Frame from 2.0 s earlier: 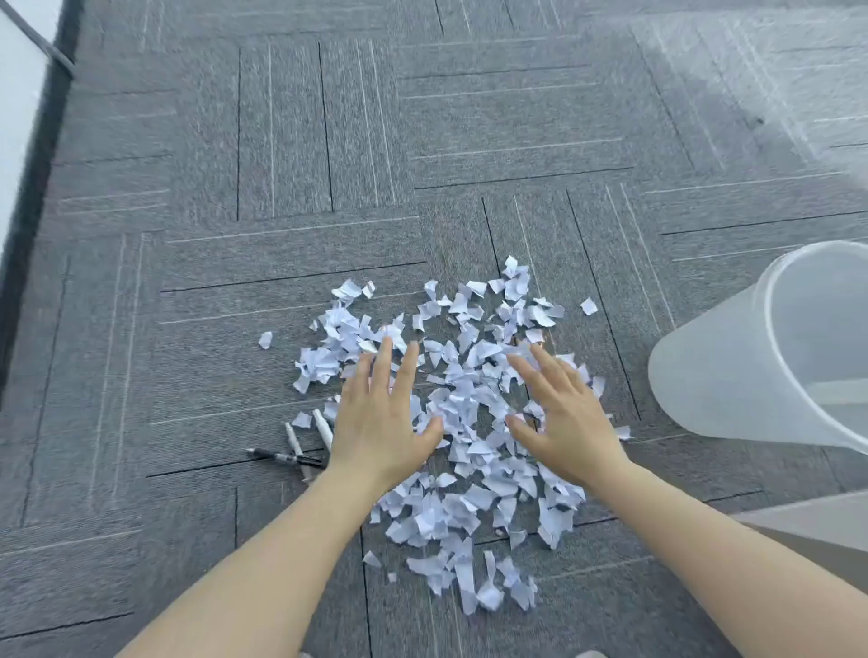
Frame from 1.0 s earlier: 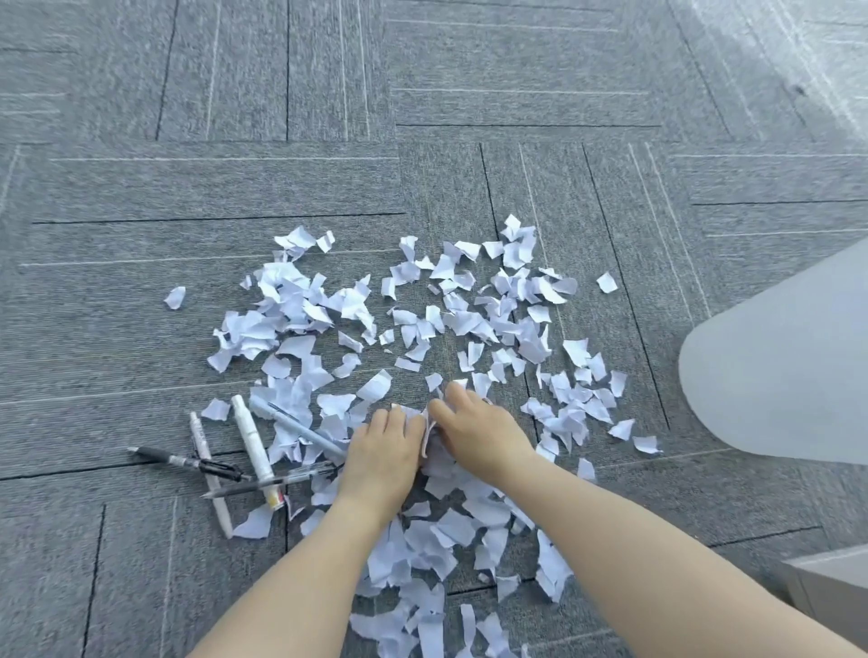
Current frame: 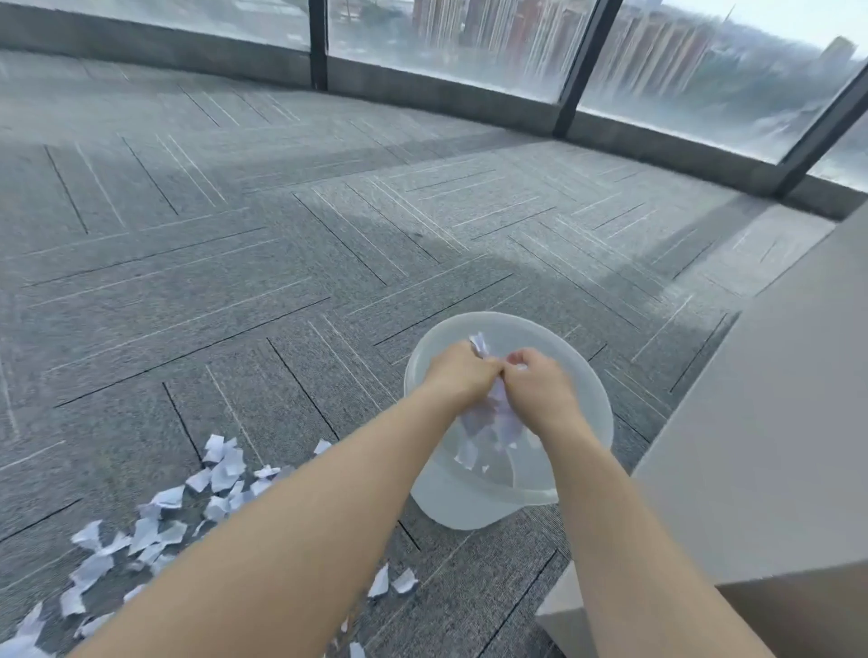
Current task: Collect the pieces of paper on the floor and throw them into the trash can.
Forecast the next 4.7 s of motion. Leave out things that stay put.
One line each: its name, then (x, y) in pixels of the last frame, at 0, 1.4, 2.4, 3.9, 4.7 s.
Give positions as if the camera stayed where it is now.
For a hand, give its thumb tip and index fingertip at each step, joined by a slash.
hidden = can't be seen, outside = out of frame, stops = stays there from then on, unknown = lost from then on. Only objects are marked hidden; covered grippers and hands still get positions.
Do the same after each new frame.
handful of white paper scraps: hidden (132, 626) (463, 356) hidden hidden
handful of white paper scraps: hidden hidden hidden (167, 548) outside
left hand: (499, 362)/(493, 373) (150, 645)/(94, 601) (468, 350)/(443, 370) (35, 593)/outside outside
right hand: (507, 368)/(501, 366) outside/(142, 588) (481, 367)/(476, 385) (163, 513)/(180, 457) outside

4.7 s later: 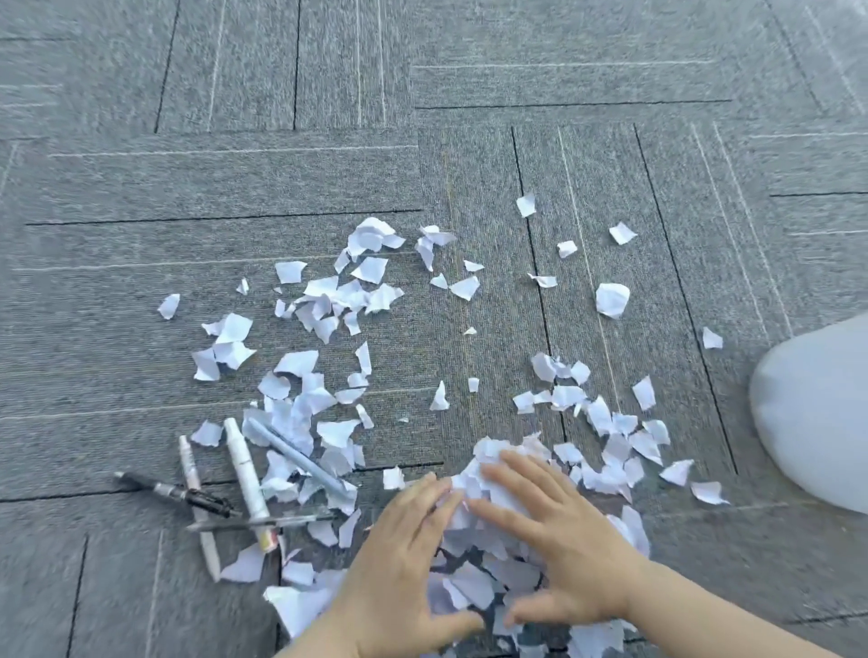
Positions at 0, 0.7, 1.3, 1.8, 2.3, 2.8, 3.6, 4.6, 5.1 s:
handful of white paper scraps: (472, 522) (510, 461) outside hidden hidden hidden hidden hidden hidden
handful of white paper scraps: hidden hidden hidden hidden (563, 595) (438, 606) (460, 654) outside outside
left hand: (486, 621)/(465, 492) (487, 471)/(506, 451) outside outside (428, 548)/(399, 475) (448, 638)/(395, 536) outside/(444, 594) outside outside
right hand: (498, 611)/(469, 497) (547, 466)/(519, 439) outside outside (606, 532)/(623, 465) (455, 611)/(457, 520) outside/(450, 583) outside outside

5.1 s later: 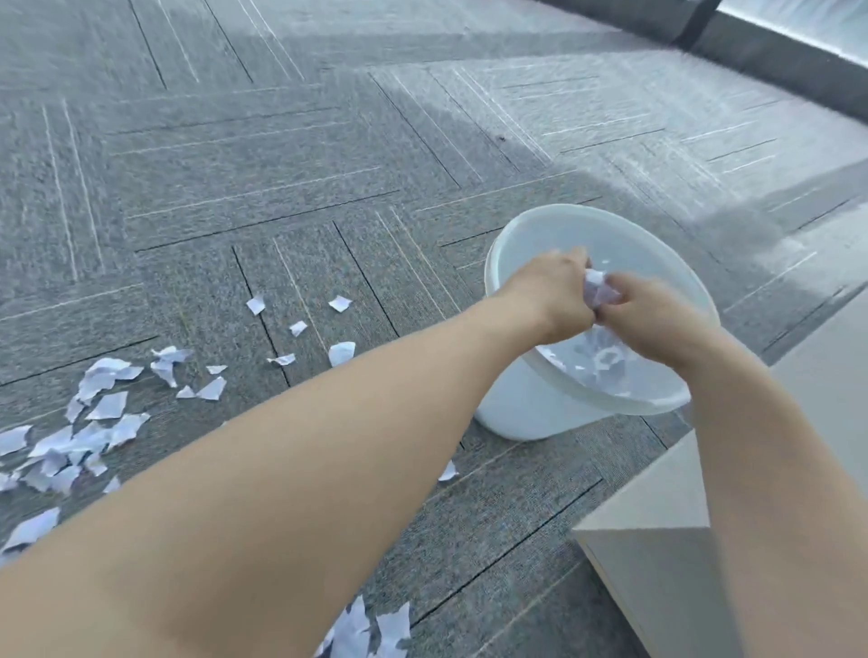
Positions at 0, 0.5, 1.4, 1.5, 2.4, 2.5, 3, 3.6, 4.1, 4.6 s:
handful of white paper scraps: hidden hidden (61, 573) (61, 569) (122, 623) (114, 616) (134, 439) (620, 248) hidden hidden
left hand: (589, 301)/(584, 271) (310, 334)/(326, 343) (127, 522)/(75, 500) (119, 531)/(75, 510) (148, 581)/(129, 609) (124, 579)/(103, 617) (123, 417)/(127, 461) (589, 222)/(588, 247) (512, 198)/(531, 229) (92, 451)/(47, 435)
right hand: (585, 304)/(589, 309) (399, 355)/(368, 347) (218, 464)/(225, 411) (217, 464)/(226, 420) (230, 533)/(252, 528) (225, 535)/(256, 530) (212, 397)/(249, 445) (656, 219)/(619, 271) (611, 217)/(569, 236) (284, 420)/(296, 377)

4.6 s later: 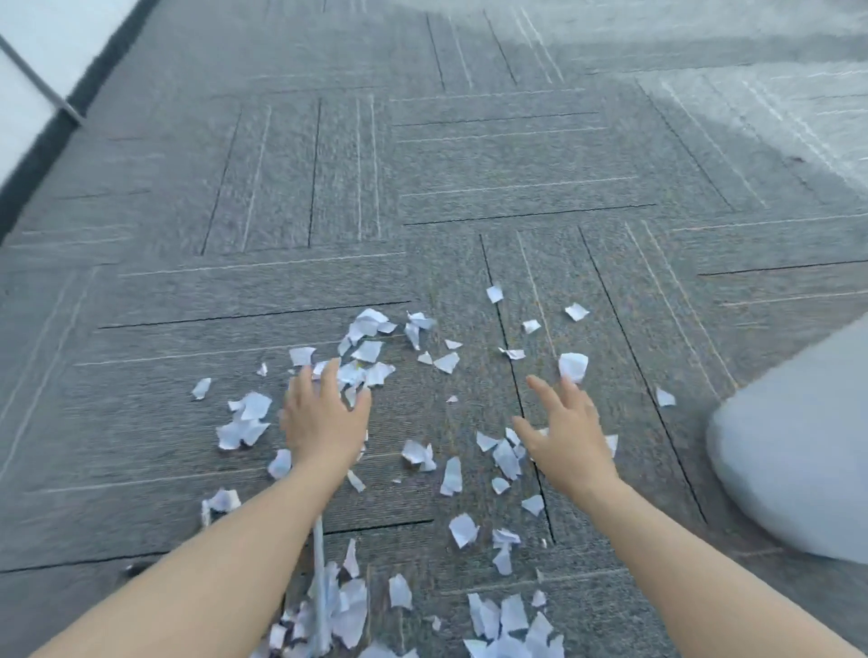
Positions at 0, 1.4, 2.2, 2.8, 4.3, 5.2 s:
handful of white paper scraps: (355, 364) (356, 467) (372, 467) outside hidden hidden
handful of white paper scraps: hidden hidden hidden hidden (443, 472) (447, 489)
left hand: (361, 386)/(332, 361) (349, 475)/(350, 440) (353, 456)/(354, 462) outside (386, 412)/(344, 372) (443, 490)/(414, 444)
right hand: (517, 415)/(532, 375) (364, 471)/(355, 465) (380, 473)/(379, 462) outside (498, 460)/(514, 409) (459, 485)/(481, 443)

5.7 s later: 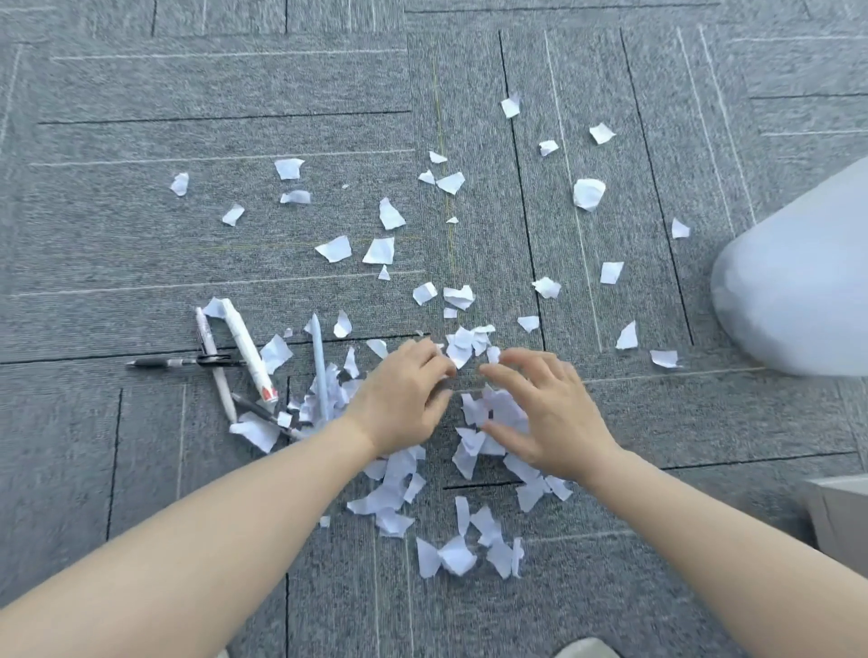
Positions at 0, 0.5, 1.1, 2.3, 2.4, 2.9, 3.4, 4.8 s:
black pen: (183, 362) (183, 362) (183, 362) (183, 362) (183, 362) (183, 362) (183, 362) (102, 358)
thick white marker: (248, 350) (248, 350) (248, 350) (248, 350) (248, 350) (248, 350) (248, 350) (232, 374)
slim pale pink pen: (216, 364) (216, 364) (216, 364) (216, 364) (216, 364) (216, 364) (216, 364) (155, 321)
light blue pen: (319, 366) (319, 366) (319, 366) (319, 366) (319, 366) (319, 366) (289, 321) (170, 440)
handful of white paper scraps: (468, 393) (457, 433) (447, 363) hidden hidden hidden hidden hidden
left hand: (451, 390)/(448, 373) (461, 461)/(427, 375) (428, 362)/(419, 365) outside outside (408, 321)/(392, 293) (370, 335)/(372, 326) (220, 339)/(225, 325)
right hand: (482, 419)/(485, 372) (463, 463)/(463, 385) (460, 366)/(460, 362) outside outside (516, 342)/(526, 309) (423, 313)/(430, 320) (261, 386)/(260, 345)

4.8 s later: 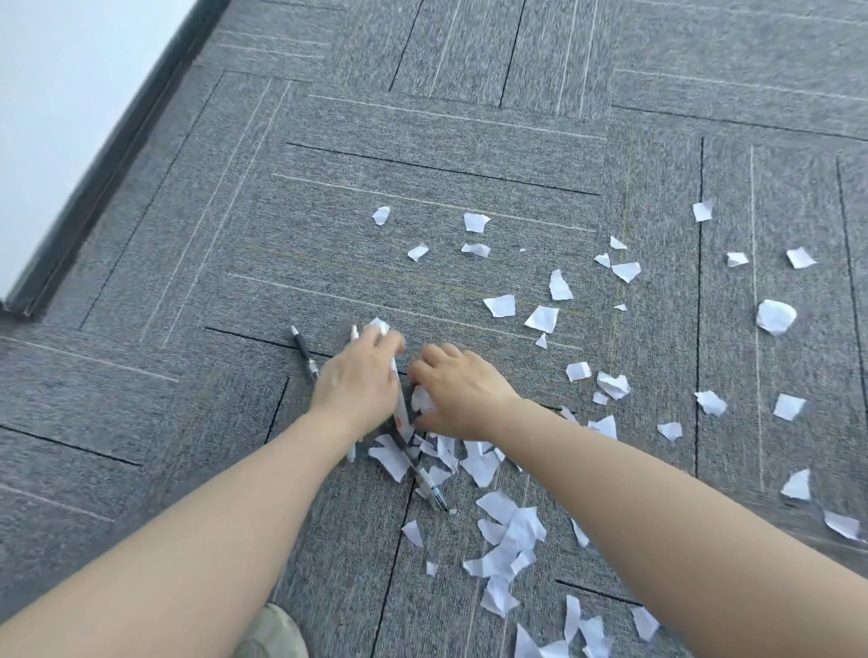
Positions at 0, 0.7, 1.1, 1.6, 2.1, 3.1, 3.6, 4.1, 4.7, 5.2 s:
thick white marker: (400, 400) (341, 347) (370, 354) (382, 403) (382, 403) (382, 403) (382, 403) (382, 403) (382, 403) hidden
slim pale pink pen: (354, 335) (322, 341) (334, 374) (334, 374) (334, 374) (334, 374) (334, 374) (334, 374) (334, 374) hidden
light blue pen: (351, 450) (338, 448) (330, 398) (330, 398) (330, 398) (330, 398) (330, 398) (330, 398) hidden hidden
handful of white paper scraps: hidden hidden hidden hidden (492, 462) (512, 479) (539, 491) (541, 497) outside outside
left hand: (390, 362)/(396, 351) (337, 388)/(353, 391) (366, 377)/(379, 379) (366, 323)/(352, 313) (404, 327)/(401, 338) (513, 478)/(494, 438) (547, 527)/(530, 462) (542, 523)/(529, 519) outside outside
right hand: (410, 415)/(414, 374) (402, 427)/(396, 406) (385, 449)/(371, 431) (418, 469)/(408, 402) (482, 410)/(485, 401) (539, 446)/(541, 403) (545, 477)/(536, 426) (578, 465)/(567, 457) outside outside

